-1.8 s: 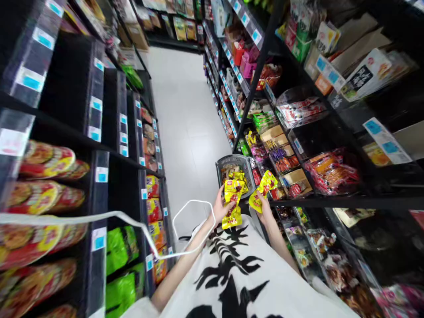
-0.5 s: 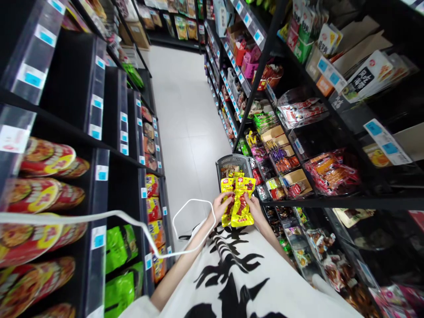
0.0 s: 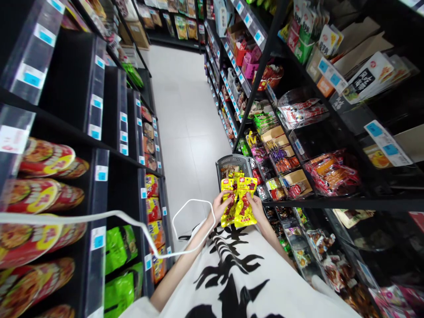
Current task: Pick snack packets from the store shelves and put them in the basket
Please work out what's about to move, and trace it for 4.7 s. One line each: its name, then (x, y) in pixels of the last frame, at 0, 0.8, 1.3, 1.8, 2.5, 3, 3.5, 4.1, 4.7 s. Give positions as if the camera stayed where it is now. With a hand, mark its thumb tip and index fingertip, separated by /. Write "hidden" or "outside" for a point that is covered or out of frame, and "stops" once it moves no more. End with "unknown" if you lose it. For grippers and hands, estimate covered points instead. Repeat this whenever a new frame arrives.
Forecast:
yellow snack packets: (246, 201) (252, 193) (250, 194) (249, 194) (259, 203) (255, 204) (244, 194) (236, 195) (244, 199)
left hand: (232, 197)/(233, 193) (236, 203)/(235, 198) (232, 199)/(232, 201) (230, 199)/(231, 199) (232, 207)/(233, 197) (230, 203)/(229, 192) (237, 206)/(233, 193) stops
right hand: (248, 194)/(244, 200) (252, 192)/(248, 191) (254, 191)/(247, 190) (252, 191)/(247, 191) (265, 194)/(251, 190) (256, 201)/(246, 197) (242, 195)/(241, 192) (237, 202)/(236, 198) (245, 201)/(244, 194)

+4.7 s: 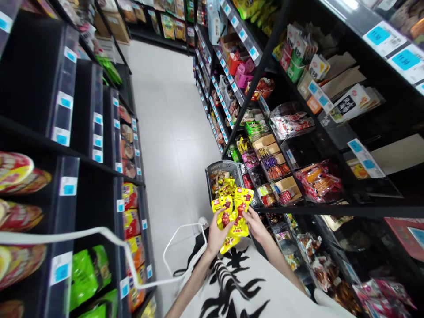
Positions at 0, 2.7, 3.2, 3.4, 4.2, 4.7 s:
yellow snack packets: (225, 221) hidden hidden outside (348, 305) (349, 292)
yellow snack packets: (242, 210) outside hidden hidden hidden hidden
right hand: (243, 213)/(241, 205) outside outside outside outside/(342, 309) (343, 316)/(344, 303)

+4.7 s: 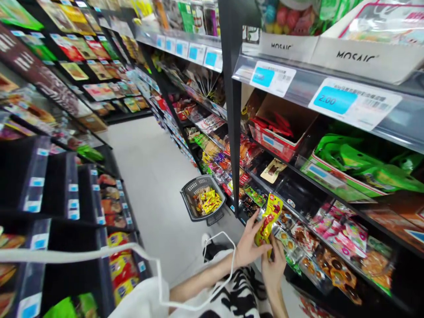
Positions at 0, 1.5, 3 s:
left hand: (271, 248)/(266, 218) (260, 232)/(263, 218) (265, 236)/(262, 229)

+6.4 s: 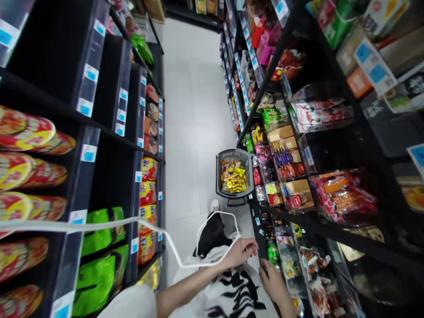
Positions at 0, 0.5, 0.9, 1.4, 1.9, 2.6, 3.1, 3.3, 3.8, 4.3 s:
left hand: (256, 249)/(259, 251) (241, 213)/(245, 214) (248, 208)/(252, 203) (264, 186)/(261, 175) (223, 161)/(221, 159) (204, 176)/(201, 177) (210, 175)/(210, 176) (211, 175)/(212, 177) (210, 176)/(210, 177) (211, 179)/(212, 180)
right hand: (261, 269)/(258, 261) (250, 237)/(247, 232) unknown

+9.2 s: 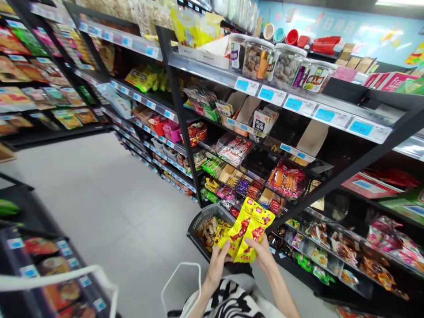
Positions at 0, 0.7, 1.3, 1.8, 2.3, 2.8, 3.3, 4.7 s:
yellow snack packet with red print: (237, 229) (230, 227) (229, 225) (227, 226) (227, 229) (225, 227) (225, 227) (222, 239)
yellow snack packet with red print: (255, 234) (252, 243) (250, 243) (249, 245) (250, 247) (251, 247) (245, 244) (246, 242)
left hand: (230, 242)/(233, 236) (228, 244)/(228, 238) (226, 242)/(227, 235) (224, 242)/(223, 234) (223, 242)/(224, 235) (226, 245)/(223, 234) (228, 246)/(227, 241) (219, 241)/(220, 242)
right hand: (245, 240)/(250, 231) (246, 248)/(245, 243) (244, 247)/(245, 243) (243, 251)/(243, 244) (243, 254)/(244, 247) (245, 253)/(243, 245) (239, 248)/(241, 238) (235, 254)/(238, 249)

